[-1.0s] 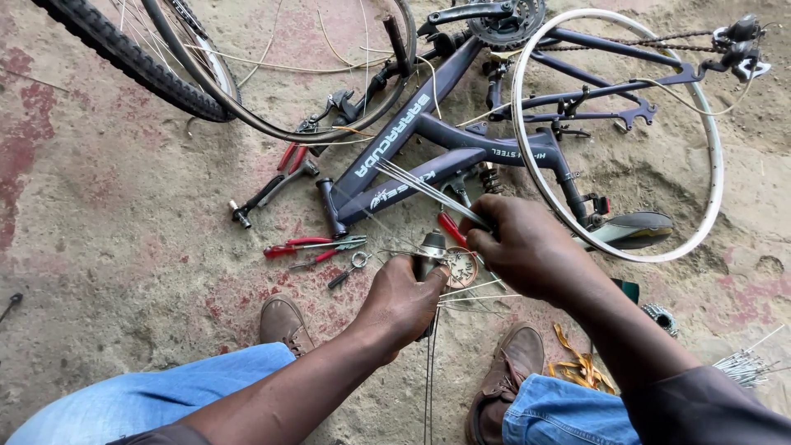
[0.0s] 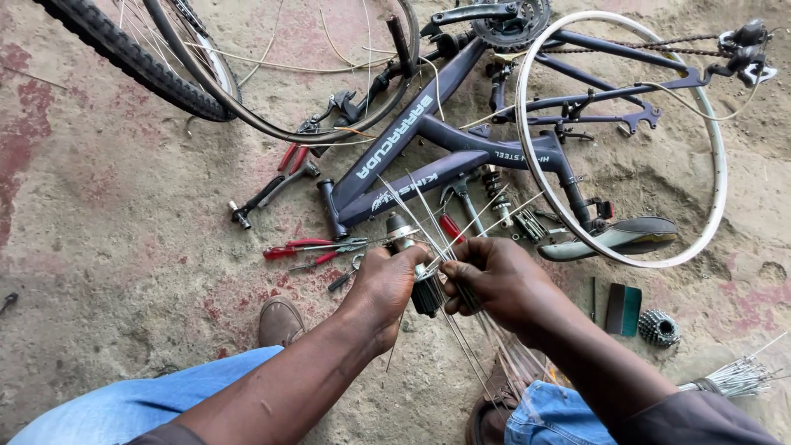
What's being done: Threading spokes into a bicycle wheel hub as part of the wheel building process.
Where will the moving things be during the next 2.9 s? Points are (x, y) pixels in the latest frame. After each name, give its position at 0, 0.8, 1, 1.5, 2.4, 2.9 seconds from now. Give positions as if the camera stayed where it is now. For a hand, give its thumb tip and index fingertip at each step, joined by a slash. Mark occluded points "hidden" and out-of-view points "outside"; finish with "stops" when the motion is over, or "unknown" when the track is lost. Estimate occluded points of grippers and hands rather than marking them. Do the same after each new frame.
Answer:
metal bicycle wheel hub with threaded spokes: (414, 262) (402, 252) (404, 251) (401, 249) (404, 249) (393, 241)
small bunch of loose metal spokes: (467, 294) (445, 305) (447, 304) (448, 300) (454, 293) (461, 274)
left hand: (435, 250)/(433, 260) (424, 242)/(420, 246) (425, 242)/(421, 243) (427, 245)/(421, 241) (430, 240)/(422, 241) (421, 224)/(410, 231)
right hand: (442, 265)/(442, 273) (424, 273)/(428, 288) (427, 270)/(427, 286) (427, 264)/(428, 284) (436, 251)/(435, 270) (418, 266)/(431, 272)

